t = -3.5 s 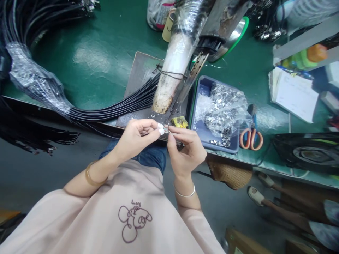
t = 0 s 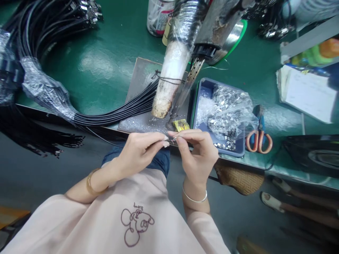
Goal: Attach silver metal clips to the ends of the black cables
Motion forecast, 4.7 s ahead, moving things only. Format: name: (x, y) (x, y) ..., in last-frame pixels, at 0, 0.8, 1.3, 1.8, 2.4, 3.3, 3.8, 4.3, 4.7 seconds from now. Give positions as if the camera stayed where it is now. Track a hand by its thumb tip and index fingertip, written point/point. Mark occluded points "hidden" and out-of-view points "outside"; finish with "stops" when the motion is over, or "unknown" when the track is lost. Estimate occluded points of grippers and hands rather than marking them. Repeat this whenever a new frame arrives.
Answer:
single black cable: (153, 143) (153, 150) (144, 149) (150, 143) (155, 144) (150, 133) stops
thin silver solder wire: (191, 120) (207, 109) (206, 106) (185, 118) (186, 120) (184, 119) (183, 116) stops
small silver metal clip: (172, 140) (170, 150) (162, 154) (170, 136) (171, 137) (167, 130) stops
left hand: (165, 140)/(163, 149) (166, 151)/(165, 154) (157, 156)/(155, 159) (161, 141)/(157, 144) (161, 142)/(160, 147) (163, 134)/(163, 137) (165, 131)/(165, 133) (165, 130)/(163, 134) (165, 133)/(162, 136)
right hand: (175, 136)/(176, 139) (207, 132)/(206, 138) (207, 130)/(209, 135) (174, 138)/(169, 142) (172, 138)/(168, 145) (170, 138)/(167, 142) (170, 136)/(167, 140) (170, 135)/(167, 139) (168, 138)/(168, 144)

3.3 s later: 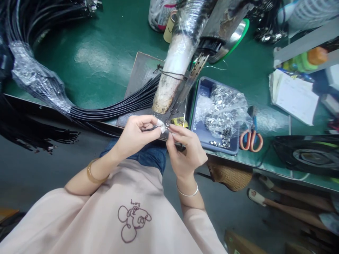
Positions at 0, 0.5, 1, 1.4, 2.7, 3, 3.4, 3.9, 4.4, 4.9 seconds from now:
single black cable: hidden hidden hidden hidden hidden hidden (137, 130) (149, 138) (147, 136) (145, 141)
thin silver solder wire: (185, 115) (184, 113) (184, 111) (186, 111) hidden hidden (221, 106) (189, 119) (177, 119) (173, 120)
small silver metal clip: hidden hidden hidden hidden hidden hidden (227, 134) (194, 135) (167, 132) (163, 136)
left hand: (163, 130)/(163, 133) (165, 127)/(165, 129) (165, 126)/(163, 130) (165, 129)/(162, 132) (141, 120)/(149, 118) (139, 118)/(142, 123) (145, 128)/(146, 135) (161, 142)/(159, 147) (163, 135)/(163, 140) (159, 137)/(157, 148)
right hand: (169, 134)/(167, 138) (169, 132)/(167, 136) (170, 131)/(167, 135) (168, 134)/(168, 140) (222, 133)/(226, 139) unknown

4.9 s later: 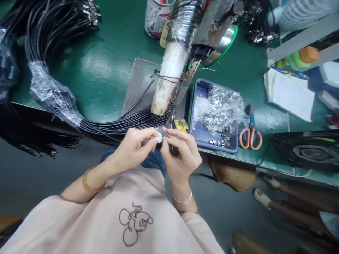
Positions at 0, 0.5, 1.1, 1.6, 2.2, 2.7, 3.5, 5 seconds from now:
single black cable: (146, 142) (147, 141) (149, 134) (149, 130) (152, 125) (151, 125) (150, 127) (150, 138)
thin silver solder wire: (172, 121) (172, 123) (180, 121) (184, 119) (185, 115) (182, 113) (183, 113) hidden
small silver metal clip: (163, 137) (164, 137) (167, 133) (167, 131) (168, 125) (168, 124) (166, 126) (168, 131)
left hand: (159, 138)/(157, 148) (164, 141)/(161, 149) (162, 137)/(164, 139) (164, 131)/(162, 138) (165, 128)/(166, 131) (165, 126)/(167, 129) (164, 129)/(166, 132) (163, 134)/(167, 142)
right hand: (165, 139)/(162, 139) (173, 140)/(170, 141) (174, 140)/(176, 142) (169, 136)/(170, 143) (170, 133)/(168, 139) (169, 131)/(168, 137) (168, 133)/(168, 140) (169, 134)/(169, 136)

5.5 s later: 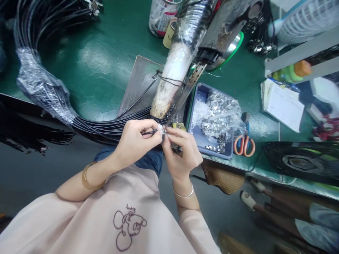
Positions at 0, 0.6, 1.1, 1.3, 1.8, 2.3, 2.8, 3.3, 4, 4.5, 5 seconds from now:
single black cable: (148, 133) (149, 131) (149, 141) (151, 145) (144, 145) (142, 166) (140, 147) (146, 142) (149, 143) (149, 144) (146, 139)
thin silver solder wire: hidden hidden hidden hidden (181, 124) (209, 143) (205, 105) (190, 121) (181, 121) (180, 121) (182, 125)
small silver metal clip: (164, 131) (165, 129) (166, 136) (169, 142) (164, 142) (163, 169) (159, 153) (164, 135) (165, 140) (165, 140) (165, 137)
left hand: (160, 133)/(161, 138) (161, 131)/(163, 135) (162, 139)/(163, 143) (162, 143)/(164, 149) (156, 143)/(157, 155) (149, 163)/(147, 177) (155, 155)/(151, 157) (156, 141)/(157, 143) (156, 142)/(156, 149) (156, 142)/(155, 149) (159, 140)/(162, 145)
right hand: (165, 135)/(164, 138) (165, 135)/(165, 139) (168, 138)/(167, 140) (171, 140)/(172, 143) (167, 146)/(164, 146) (212, 161)/(200, 159) (198, 128)/(198, 129) (201, 138)/(202, 141) (169, 138)/(164, 147) (169, 139)/(164, 147) (181, 143)/(181, 145)

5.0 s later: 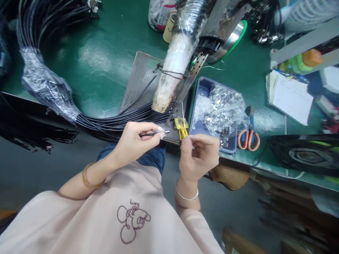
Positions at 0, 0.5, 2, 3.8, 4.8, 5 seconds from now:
plastic-wrapped bundle of black cables: (46, 88) (46, 88) (46, 88) (32, 85) (29, 82) (29, 82)
single black cable: (148, 134) (150, 126) (151, 127) hidden hidden hidden
single black cable: hidden hidden hidden hidden (145, 124) (148, 151)
thin silver solder wire: (184, 119) (186, 114) (187, 113) (235, 138) (210, 111) (209, 111)
small silver metal clip: (167, 132) (167, 124) (168, 124) hidden hidden hidden
left hand: (162, 134)/(164, 140) (164, 126)/(164, 131) (164, 125)/(164, 130) (126, 111)/(124, 102) (153, 123)/(151, 129) (155, 151)/(151, 159)
right hand: (184, 137)/(184, 139) (168, 131)/(169, 133) (169, 132)/(170, 136) (230, 150)/(237, 144) (213, 132)/(215, 137) (214, 132)/(217, 135)

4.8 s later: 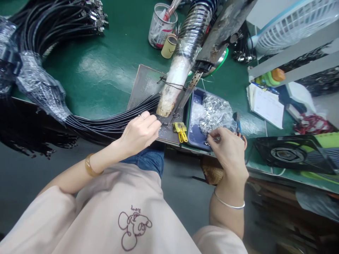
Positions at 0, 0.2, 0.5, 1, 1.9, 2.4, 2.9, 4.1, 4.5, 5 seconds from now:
single black cable: (150, 128) (154, 152) (153, 146) (154, 134) (154, 137) (155, 141) (151, 135) (155, 127) stops
thin silver solder wire: (204, 116) (204, 116) (205, 116) (180, 123) (178, 123) (176, 124) (169, 124) (174, 130) stops
small silver metal clip: hidden hidden (209, 136) (181, 135) (170, 135) (170, 136) (168, 135) (171, 126) stops
left hand: (157, 126)/(155, 132) (160, 151)/(157, 160) (162, 151)/(160, 155) (171, 139)/(166, 140) (169, 137)/(166, 143) (168, 138)/(166, 143) (169, 137)/(165, 142) (169, 128)/(170, 133) stops
right hand: (208, 135)/(211, 139) (209, 134)/(212, 137) (210, 133)/(212, 137) (183, 138)/(185, 140) (173, 136)/(171, 138) (173, 139)/(171, 140) (172, 138)/(171, 138) (173, 133)/(173, 136) stops

